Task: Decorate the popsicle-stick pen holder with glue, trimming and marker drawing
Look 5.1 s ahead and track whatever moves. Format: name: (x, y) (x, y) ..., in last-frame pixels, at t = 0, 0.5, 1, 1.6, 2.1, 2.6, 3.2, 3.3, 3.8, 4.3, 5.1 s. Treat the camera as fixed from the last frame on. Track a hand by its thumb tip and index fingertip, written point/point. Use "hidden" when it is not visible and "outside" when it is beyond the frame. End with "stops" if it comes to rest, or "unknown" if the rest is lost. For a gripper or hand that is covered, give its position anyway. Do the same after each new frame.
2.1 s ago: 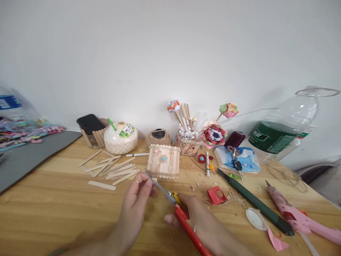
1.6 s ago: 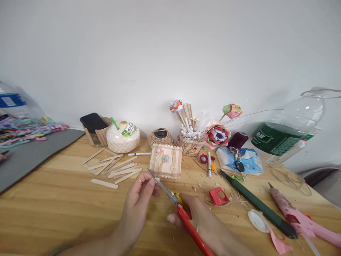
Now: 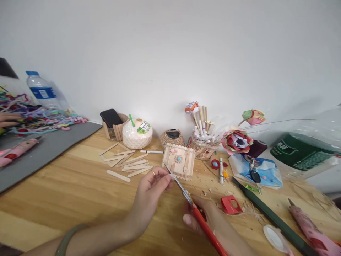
left hand: (171, 175)/(169, 182) (171, 175)/(169, 185) (171, 176)/(169, 186) (172, 176)/(170, 185) (172, 176)/(170, 184) (173, 177)/(171, 185) (172, 176)/(170, 183) (172, 176)/(171, 184) (171, 176)/(170, 183) (170, 175)/(169, 183) (173, 181)/(170, 190)
right hand: (177, 213)/(190, 219) (185, 217)/(179, 214) (183, 216)/(176, 209) (180, 218)/(179, 214) (178, 216)/(181, 217) (181, 216)/(178, 210) (176, 215)/(183, 219) (176, 215)/(185, 221) (176, 214)/(185, 221) (175, 215)/(193, 227) (176, 215)/(194, 223)

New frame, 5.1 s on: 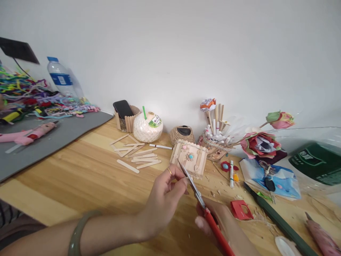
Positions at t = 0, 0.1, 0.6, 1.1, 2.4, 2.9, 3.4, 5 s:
red and yellow scissors: (206, 210) (205, 209) (205, 207) (222, 196) (242, 194) (233, 193) (242, 193) (240, 191)
left hand: (187, 179)/(184, 187) (187, 178)/(184, 187) (187, 176)/(184, 184) (193, 178)/(191, 183) (167, 192)/(172, 190) (195, 230)/(179, 185) (181, 205)/(183, 209) (191, 221)/(179, 184)
right hand: (188, 214)/(205, 224) (187, 212)/(205, 224) (188, 207)/(209, 223) (212, 193)/(216, 217) (227, 186)/(231, 210) (218, 187)/(226, 214) (222, 183)/(230, 206) (220, 181)/(226, 201)

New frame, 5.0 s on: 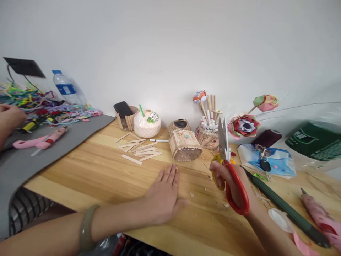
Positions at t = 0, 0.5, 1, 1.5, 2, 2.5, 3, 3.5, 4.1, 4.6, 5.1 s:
red and yellow scissors: (227, 167) (234, 170) (231, 168) (222, 164) (221, 170) (216, 173) (215, 176) (226, 180) stops
decorated popsicle-stick pen holder: (185, 145) (185, 145) (185, 145) (185, 145) (187, 151) (189, 157) (189, 157) (191, 162) (190, 161) (190, 162) (190, 167)
left hand: (190, 199)/(179, 171) (239, 198)/(241, 187) (214, 213)/(221, 185) (178, 154)/(176, 162) unknown
right hand: (210, 162)/(218, 179) (216, 163)/(222, 179) (214, 162)/(223, 175) (219, 165)/(224, 170) (221, 173)/(226, 176) (214, 172)/(223, 180) (212, 161)/(212, 156) (199, 168)/(202, 151) (201, 166)/(201, 151) (210, 159)/(202, 154) (213, 160)/(209, 164)

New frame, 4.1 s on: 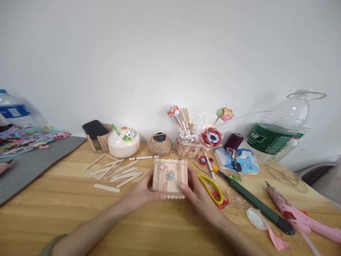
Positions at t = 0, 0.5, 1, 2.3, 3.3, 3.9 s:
decorated popsicle-stick pen holder: (170, 178) (171, 178) (171, 183) stops
white marker with gray band: (209, 166) (209, 166) (209, 166) (217, 159) (198, 132) (200, 129)
red and white layered craft flower: (212, 137) (212, 137) (212, 137) (212, 137) (207, 117) (215, 114)
left hand: (168, 195)/(165, 169) (168, 196)/(164, 166) (170, 208)/(162, 169) (168, 210)/(161, 165) (170, 212)/(163, 165) (171, 212)/(162, 168)
right hand: (180, 182)/(180, 163) (189, 171)/(182, 166) (192, 171)/(188, 176) (215, 158)/(212, 162) (198, 134)/(198, 140) (196, 130)/(197, 129)

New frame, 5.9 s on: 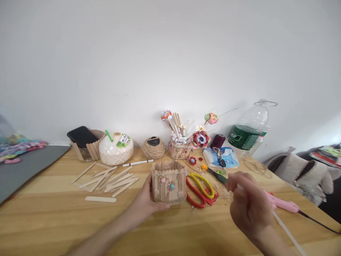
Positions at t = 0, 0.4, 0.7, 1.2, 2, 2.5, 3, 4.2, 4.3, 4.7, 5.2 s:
decorated popsicle-stick pen holder: (169, 182) (166, 182) (158, 173) (162, 177) (176, 197) (162, 172) (167, 171) stops
white marker with orange band: (240, 187) (221, 172) (209, 175) (198, 179) (212, 194) (204, 197) (198, 212) (217, 226) (214, 228) (216, 221) (214, 160)
small white marker cap: hidden (219, 170) (208, 173) (197, 177) (203, 177) (195, 174) (183, 188) (132, 185) (137, 185) (149, 176) (149, 176)
left hand: (171, 205)/(158, 170) (168, 198)/(157, 170) (159, 188)/(143, 161) (154, 189)/(157, 166) (158, 203)/(164, 202) (158, 183)/(156, 168) (152, 181)/(152, 167) (134, 187)/(131, 195) (138, 185)/(139, 189) (142, 167)/(151, 163) (168, 146)/(169, 150)
right hand: (230, 182)/(221, 172) (219, 175)/(210, 173) (208, 177)/(203, 184) (196, 177)/(194, 188) (198, 185)/(195, 185) (191, 184)/(185, 177) (185, 201)/(181, 203) (211, 233)/(206, 240) (208, 234)/(198, 239) (206, 204)/(198, 195) (203, 164)/(199, 163)

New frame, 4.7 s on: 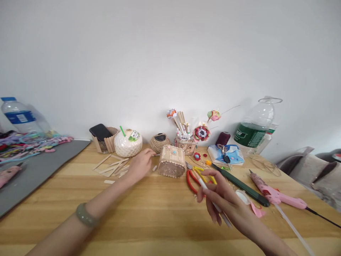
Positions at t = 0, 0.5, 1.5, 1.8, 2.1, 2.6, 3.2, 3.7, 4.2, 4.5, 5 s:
decorated popsicle-stick pen holder: (172, 161) (172, 161) (158, 173) (156, 172) (158, 174) (159, 180) stops
white marker with orange band: (212, 199) (213, 151) (188, 161) (186, 160) (188, 159) (185, 169) (184, 173) (184, 172) (183, 172) (184, 173) (185, 175)
left hand: (150, 158)/(158, 156) (173, 141)/(174, 145) (161, 151)/(154, 165) (154, 150)/(158, 170) (151, 153)/(151, 174) (151, 158)/(151, 177) (152, 158)/(152, 180) stops
right hand: (203, 185)/(198, 180) (203, 154)/(200, 154) (169, 154)/(175, 168) (167, 152)/(171, 167) (166, 152)/(173, 166) (159, 163)/(171, 171) (157, 168)/(167, 176) (157, 166)/(168, 175) (156, 164)/(168, 174) (158, 165)/(168, 174) (158, 168)/(169, 176)

